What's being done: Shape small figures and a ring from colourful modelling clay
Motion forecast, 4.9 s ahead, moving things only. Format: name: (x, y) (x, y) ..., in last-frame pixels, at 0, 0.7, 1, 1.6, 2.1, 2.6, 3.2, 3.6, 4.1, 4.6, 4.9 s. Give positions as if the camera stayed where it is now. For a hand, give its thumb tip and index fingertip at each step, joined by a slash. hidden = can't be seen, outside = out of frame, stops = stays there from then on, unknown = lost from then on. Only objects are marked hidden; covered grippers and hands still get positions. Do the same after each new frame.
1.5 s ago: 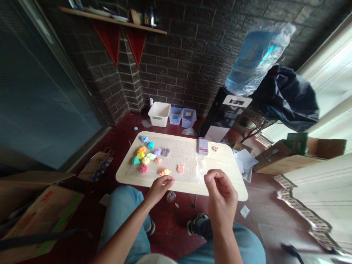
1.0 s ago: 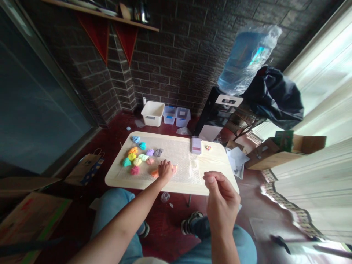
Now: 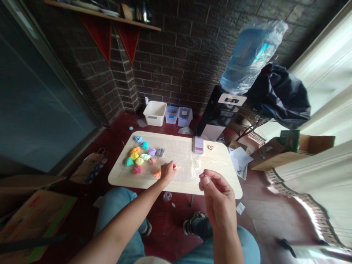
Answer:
pink clay face with orange ears: (175, 168) (164, 183) (157, 188) (156, 196) (155, 201) (151, 205) (153, 209) (155, 208) (150, 210) (148, 213) (150, 215)
left hand: (178, 167)/(176, 163) (168, 180)/(167, 173) (163, 181)/(164, 171) (163, 185)/(165, 174) (163, 186)/(165, 175) (162, 188)/(164, 176) (167, 193)/(169, 177) (168, 195)/(169, 184) (167, 198)/(169, 184) (166, 194)/(166, 181) (167, 197)/(168, 184)
right hand: (205, 176)/(206, 172) (201, 180)/(199, 179) (191, 184)/(193, 186) (192, 189)/(191, 188) (197, 190)/(189, 194) (192, 192)/(190, 191) (179, 195)/(177, 197) (175, 194)/(171, 193) (174, 194)/(169, 193) (174, 197)/(169, 192) (174, 198)/(169, 196)

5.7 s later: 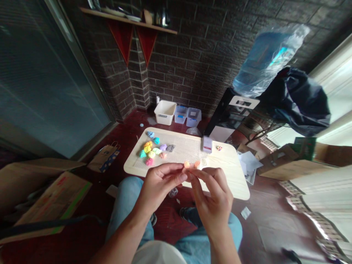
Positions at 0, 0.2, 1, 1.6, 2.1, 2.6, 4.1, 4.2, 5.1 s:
pink clay face with orange ears: (192, 168) (189, 168) (158, 154) (154, 151) (155, 151) (155, 150) (163, 156) (166, 157) (181, 165)
left hand: (187, 175)/(187, 166) (185, 170)/(185, 163) (153, 153)/(155, 151) (150, 149)/(152, 149) (150, 149)/(151, 148) (151, 149)/(152, 147) (159, 155)/(160, 153) (162, 156)/(162, 153) (178, 164)/(177, 160)
right hand: (193, 176)/(189, 171) (196, 172)/(193, 168) (177, 143)/(178, 143) (173, 144)/(175, 145) (174, 143)/(176, 143) (173, 148)/(174, 144) (187, 145)/(187, 147) (190, 146)/(191, 145) (211, 156)/(211, 154)

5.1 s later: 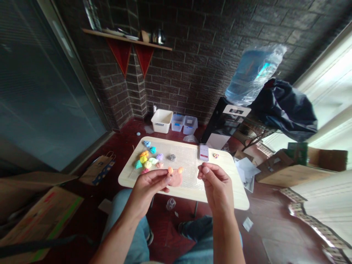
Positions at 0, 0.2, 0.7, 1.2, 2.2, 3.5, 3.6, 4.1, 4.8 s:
pink clay face with orange ears: (175, 177) (176, 179) (177, 180) (179, 180) (182, 181) (182, 177) (183, 178) (182, 177) (185, 176)
left hand: (172, 176)/(171, 172) (173, 178)/(172, 173) (173, 178)/(173, 174) (175, 179)/(175, 174) (178, 180)/(178, 175) (178, 176)/(177, 170) stops
right hand: (204, 168)/(204, 165) (204, 169)/(206, 164) (206, 170)/(207, 168) (209, 171)/(209, 174) (222, 175)/(213, 180) (203, 179)/(204, 174) (203, 179)/(205, 175) (209, 177)/(206, 176) (203, 177)/(202, 178)

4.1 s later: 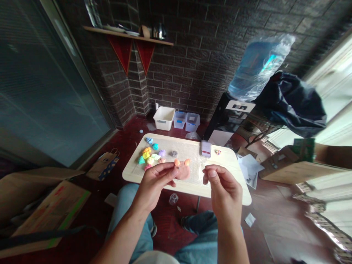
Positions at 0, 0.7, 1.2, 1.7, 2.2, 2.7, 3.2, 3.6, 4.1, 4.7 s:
pink clay face with orange ears: (183, 171) (185, 169) (196, 178) (197, 179) (195, 178) (194, 178) (186, 173) stops
left hand: (178, 170)/(177, 164) (180, 169)/(178, 164) (191, 176)/(191, 172) (193, 176)/(193, 172) (191, 175)/(192, 172) (189, 175)/(189, 171) (181, 171)/(180, 166) stops
right hand: (209, 171)/(206, 170) (203, 171)/(203, 171) (197, 175)/(196, 174) (198, 184)/(192, 176) (198, 179)/(196, 179) (202, 170)/(199, 172) (209, 169)/(209, 168) (208, 170)/(207, 166) (209, 169)/(208, 170) (207, 171)/(208, 166)

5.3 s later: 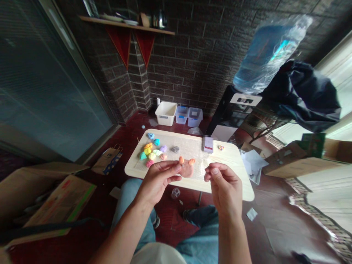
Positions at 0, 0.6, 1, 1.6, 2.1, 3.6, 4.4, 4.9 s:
right hand: (212, 167)/(212, 166) (209, 169)/(210, 170) (207, 168)/(210, 161) (209, 168)/(210, 167) (215, 168)/(211, 172) (213, 169)/(213, 167) (208, 174)/(210, 168) (210, 174)/(211, 171)

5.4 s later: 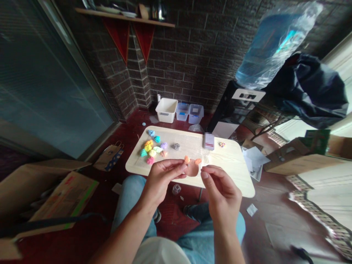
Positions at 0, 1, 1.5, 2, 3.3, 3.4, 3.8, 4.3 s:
right hand: (203, 174)/(204, 171) (202, 173)/(199, 172) (200, 173)/(200, 174) (198, 171)/(199, 170) (194, 169)/(196, 170) (194, 168)/(196, 170) (193, 167)/(195, 171) (192, 170)/(190, 165)

